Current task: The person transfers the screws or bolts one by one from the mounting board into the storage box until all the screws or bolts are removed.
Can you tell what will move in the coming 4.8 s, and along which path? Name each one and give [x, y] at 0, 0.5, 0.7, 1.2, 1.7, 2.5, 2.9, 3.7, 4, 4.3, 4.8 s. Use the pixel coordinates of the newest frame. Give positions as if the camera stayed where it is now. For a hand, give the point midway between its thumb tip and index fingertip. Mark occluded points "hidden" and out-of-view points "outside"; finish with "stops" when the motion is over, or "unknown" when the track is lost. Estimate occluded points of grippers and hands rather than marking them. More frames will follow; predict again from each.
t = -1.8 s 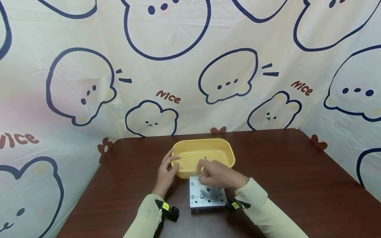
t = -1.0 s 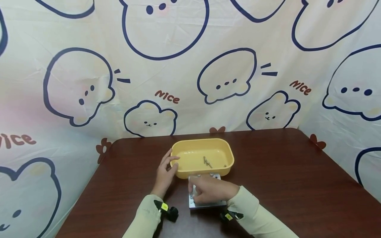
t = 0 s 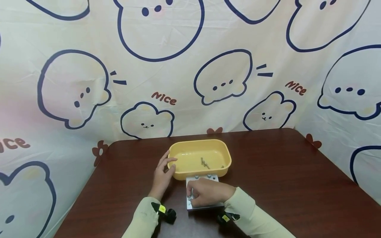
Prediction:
small silver screw: [190, 198] [190, 198] [190, 198] [190, 198] [190, 198] [190, 198] [189, 198] [190, 198] [189, 198] [189, 197] [193, 188]
right hand: [186, 201] [186, 200] [186, 199] [186, 199] [186, 199] [185, 198] [184, 198] [184, 196] [184, 196] [183, 193] [188, 184]

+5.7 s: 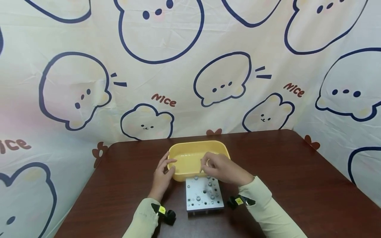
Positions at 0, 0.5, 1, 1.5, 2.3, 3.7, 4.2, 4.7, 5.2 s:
small silver screw: [201, 171] [207, 163] [209, 159] [210, 162] [207, 166] [207, 166] hidden hidden hidden
right hand: [200, 168] [206, 159] [207, 156] [209, 160] [207, 166] [207, 165] [203, 161] [199, 161] [192, 167]

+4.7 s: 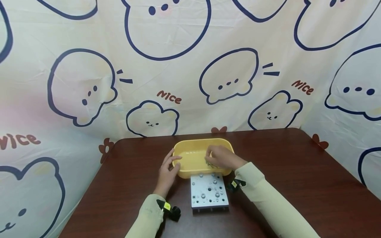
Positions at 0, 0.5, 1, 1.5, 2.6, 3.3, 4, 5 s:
small silver screw: [193, 183] [193, 183] [193, 183] [193, 183] [194, 182] [193, 181] [192, 179] [200, 169]
right hand: [204, 158] [197, 164] [191, 174] [190, 184] [190, 182] [190, 180] [189, 178] [197, 164]

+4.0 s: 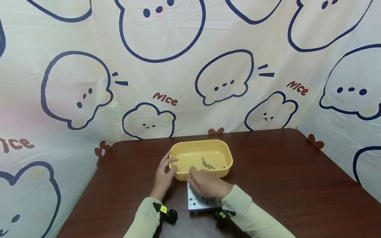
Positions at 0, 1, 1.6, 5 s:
small silver screw: [189, 181] [197, 170] [208, 165] hidden
right hand: [185, 180] [194, 166] [205, 160] unknown

